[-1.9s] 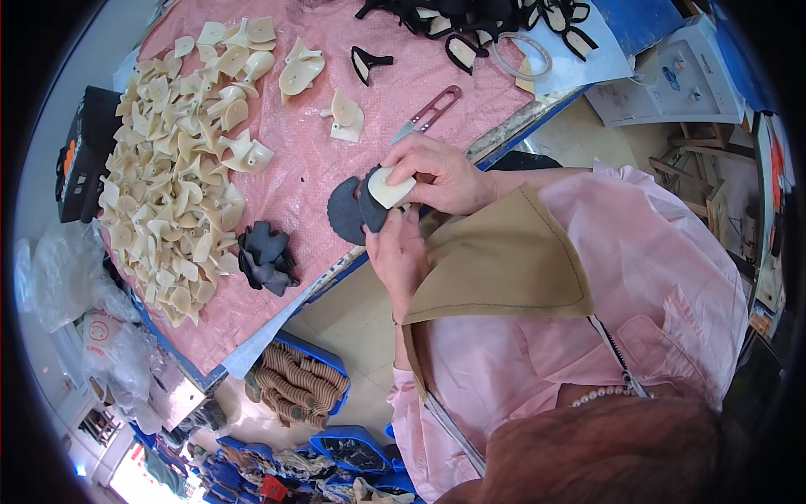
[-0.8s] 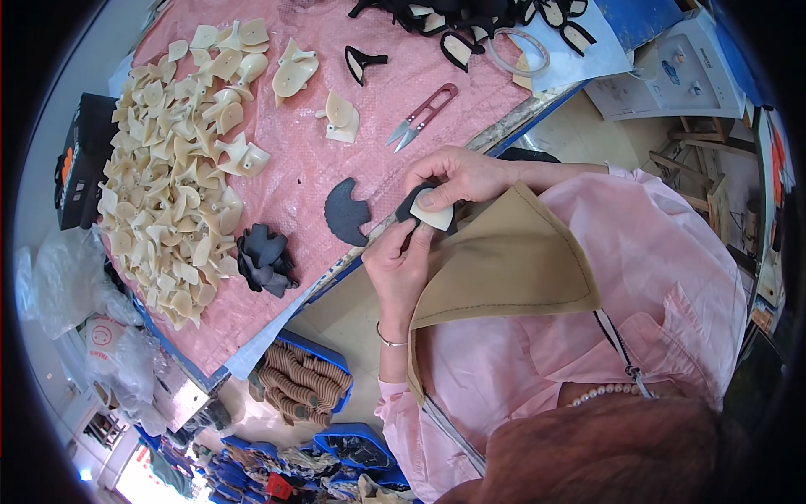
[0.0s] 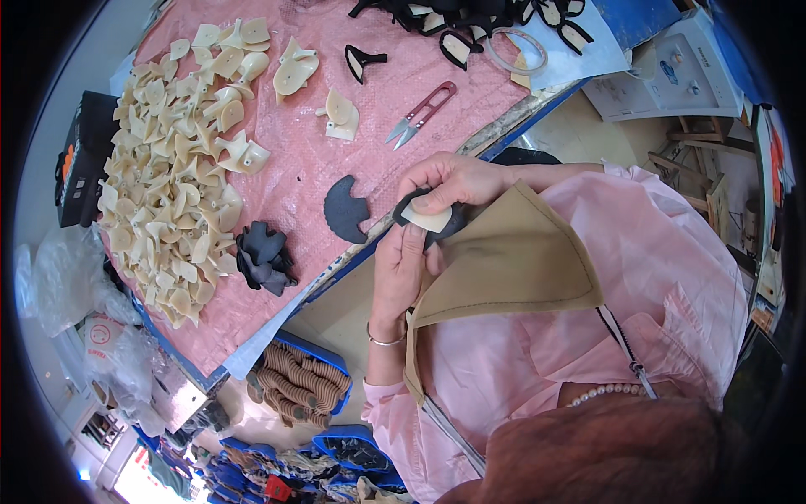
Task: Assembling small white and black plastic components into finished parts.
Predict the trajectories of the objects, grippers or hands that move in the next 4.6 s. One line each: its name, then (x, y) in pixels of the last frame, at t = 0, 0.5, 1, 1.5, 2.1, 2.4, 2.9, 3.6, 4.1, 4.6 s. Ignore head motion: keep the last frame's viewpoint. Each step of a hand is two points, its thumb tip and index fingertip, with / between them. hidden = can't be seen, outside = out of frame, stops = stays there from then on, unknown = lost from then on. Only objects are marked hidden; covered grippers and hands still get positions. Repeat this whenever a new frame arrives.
cream plastic shoe heel: (426, 215) (415, 211) (389, 204) (383, 215) (390, 227) (390, 229) (372, 225) (383, 231) (383, 228) (404, 224)
black scalloped heel cover: (441, 226) (432, 229) (414, 213) (406, 215) (395, 244) (395, 248) (369, 241) (382, 235) (387, 234) (406, 218)
left hand: (417, 226)/(435, 229) (406, 231)/(428, 244) (366, 222)/(405, 228) (400, 218)/(363, 202) (401, 225)/(382, 214) (398, 228)/(382, 216) (372, 221)/(355, 205) (396, 217)/(381, 200) (402, 213)/(379, 202) (389, 217)/(405, 206)
right hand: (417, 212)/(403, 213) (411, 205)/(392, 216) (404, 197)/(385, 187) (407, 211)/(381, 200) (408, 219)/(405, 213) (404, 220)/(406, 215) (388, 222)/(391, 214) (396, 228)/(400, 222) (399, 225)/(404, 223) (381, 214)/(365, 200)

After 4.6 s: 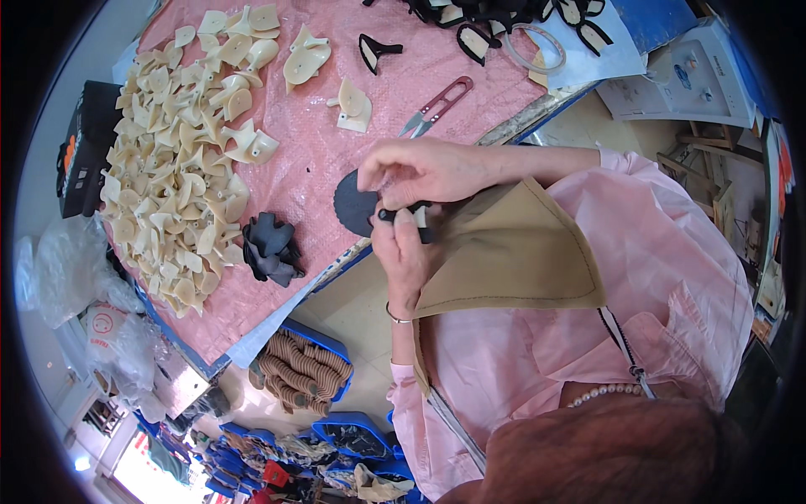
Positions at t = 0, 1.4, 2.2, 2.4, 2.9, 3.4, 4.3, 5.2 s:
cream plastic shoe heel: (417, 218) (422, 236) (415, 237) (408, 230) (395, 229) (409, 225) (418, 216) (399, 205)
black scalloped heel cover: (419, 212) (424, 224) (421, 229) (411, 217) (396, 214) (409, 219) (411, 211) (387, 197)
left hand: (402, 210)/(418, 198) (390, 242)/(403, 214) (387, 231)/(387, 209) (388, 230)/(393, 211) (370, 235)/(378, 221) (384, 230)/(390, 220) (400, 217)/(397, 209) (392, 213)/(390, 212)
right hand: (394, 207)/(378, 191) (424, 221)/(417, 220) (432, 210)/(418, 216) (424, 227)/(407, 217) (422, 211)/(404, 192) (421, 201)/(413, 201) (424, 191)/(422, 189) (415, 200)/(386, 193)

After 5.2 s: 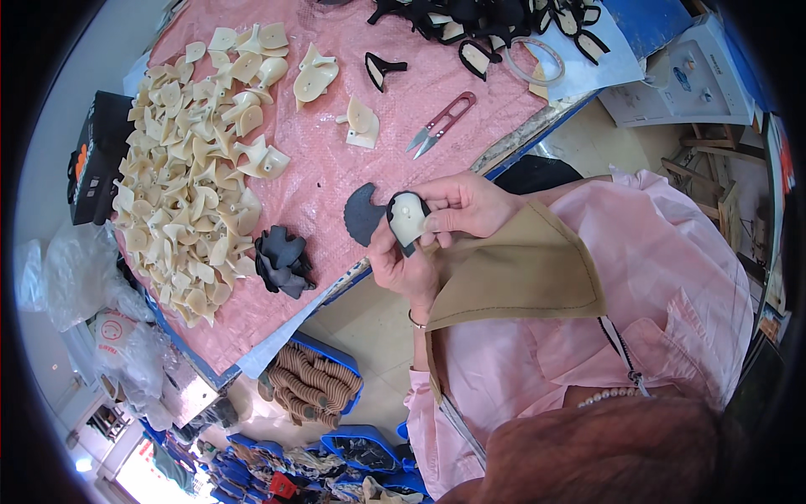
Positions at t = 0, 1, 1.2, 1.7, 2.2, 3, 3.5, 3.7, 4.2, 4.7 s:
cream plastic shoe heel: (407, 218) (412, 223) (414, 238) (453, 254) (426, 245) (405, 231) (415, 218) (417, 216) (421, 219) (421, 169)
black scalloped heel cover: (395, 210) (398, 225) (399, 240) (434, 255) (409, 246) (388, 231) (399, 220) (399, 218) (412, 208) (406, 170)
left hand: (401, 226)/(399, 225) (428, 217)/(406, 203) (438, 209)/(422, 218) (467, 221)/(463, 224) (453, 224)/(450, 223) (431, 210)/(415, 203) (430, 212)/(418, 199) (428, 214)/(416, 194) (400, 216)/(411, 195) (348, 227)/(337, 228)
right hand: (422, 213)/(394, 207) (430, 214)/(424, 214) (434, 179)/(435, 193) (416, 254)/(422, 284) (402, 235)/(398, 258) (429, 227)/(401, 208) (433, 217)/(437, 207) (433, 221)/(437, 213) (435, 221)/(442, 207) (434, 167)/(445, 169)

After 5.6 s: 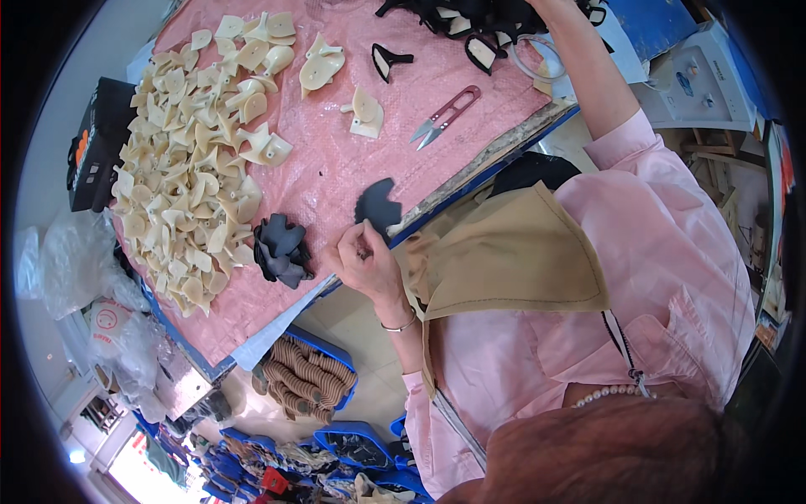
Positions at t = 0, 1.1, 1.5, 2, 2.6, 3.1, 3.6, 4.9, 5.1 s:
black scalloped heel cover: (377, 207) (340, 201) stops
black scalloped heel cover: hidden (404, 195) (400, 208) (404, 209) (408, 212) (419, 216) (418, 219) (390, 190) (392, 195)
cream plastic shoe heel: (365, 106) (365, 106) (366, 108) (366, 110) (367, 112) hidden hidden (417, 166) (408, 169)
cream plastic shoe heel: (365, 127) (365, 127) (365, 127) (365, 127) (358, 127) (348, 125) (351, 133) (356, 125) (356, 125)
left hand: (364, 226)/(359, 231) (381, 231)/(342, 207) (383, 223)/(384, 211) (388, 223)/(391, 208) (393, 224)/(399, 211) (415, 226)/(418, 206) (415, 226)/(416, 206) (377, 204)/(380, 177) (379, 207)/(382, 180)
right hand: outside (414, 177)/(409, 171) (372, 116)/(345, 108) (381, 122)/(366, 115) (388, 125)/(367, 112) (362, 132)/(355, 117) (351, 136)/(348, 125) (421, 177)/(393, 158) (417, 172)/(394, 159)

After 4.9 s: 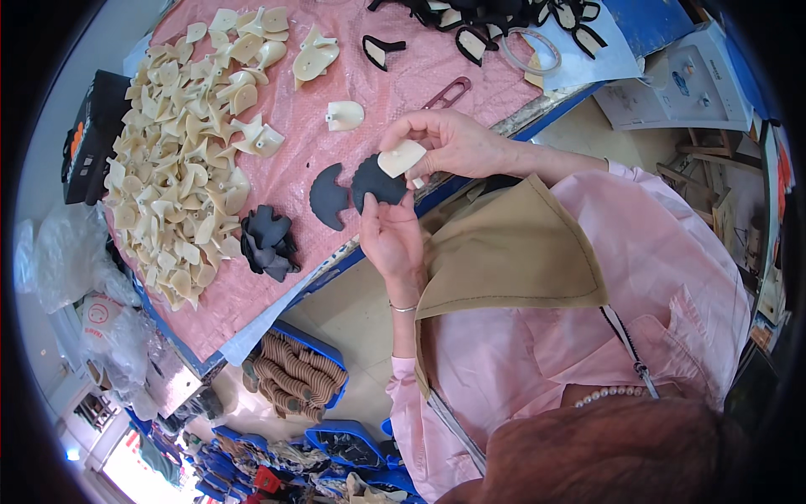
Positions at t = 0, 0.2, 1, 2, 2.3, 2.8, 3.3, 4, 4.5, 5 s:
black scalloped heel cover: (377, 184) (378, 189) (377, 191) (375, 192) (377, 191) (377, 194) (379, 201) (404, 206) (440, 212) (449, 223)
cream plastic shoe heel: (402, 159) (393, 162) (392, 179) (393, 186) (394, 184) (396, 189) (396, 187) (432, 207) (431, 198) (437, 210)
right hand: (407, 170)/(379, 151) (403, 165)/(380, 152) (406, 179)/(391, 174) (411, 180)/(394, 177) (412, 180)/(396, 176) (413, 184)/(400, 180) (412, 188)/(398, 180) (425, 211)/(420, 199) (420, 191)/(412, 192) (429, 202)/(416, 206)

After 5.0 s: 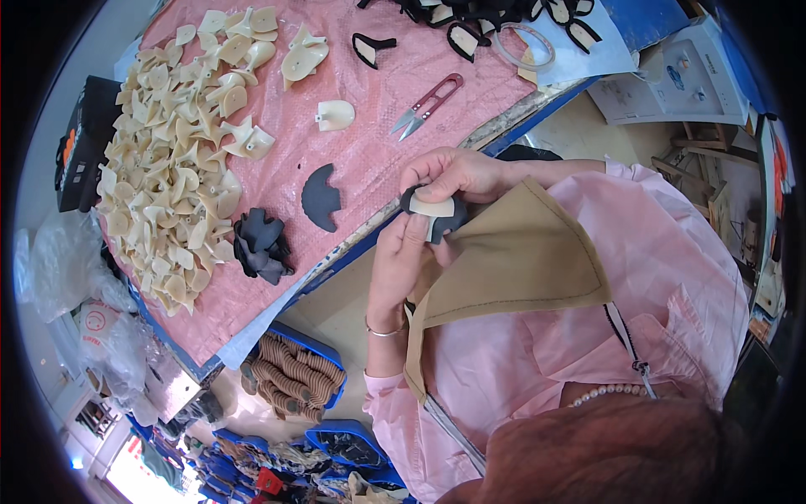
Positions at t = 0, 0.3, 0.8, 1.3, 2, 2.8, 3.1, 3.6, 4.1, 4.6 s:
black scalloped heel cover: (445, 220) (443, 217) (449, 224) (418, 201) (413, 197) (378, 196) (397, 201) (384, 205) (407, 203) (413, 210)
cream plastic shoe heel: (432, 208) (426, 205) (434, 212) (399, 187) (397, 188) (391, 192) (404, 197) (389, 215) (408, 217) (415, 224)
left hand: (419, 213)/(440, 226) (419, 224)/(436, 237) (416, 227)/(434, 238) (381, 214)/(415, 218) (399, 202)/(383, 193) (378, 197)/(359, 177) (407, 197)/(353, 176) (365, 211)/(337, 171) (398, 220)/(388, 196) (370, 233)/(382, 203)
right hand: (424, 199)/(410, 204) (415, 192)/(405, 197) (427, 210)/(400, 198) (416, 186)/(399, 180) (411, 195)/(410, 180) (404, 193)/(406, 189) (407, 212)/(396, 202) (417, 190)/(399, 167) (416, 226)/(398, 206) (420, 231)/(402, 215)

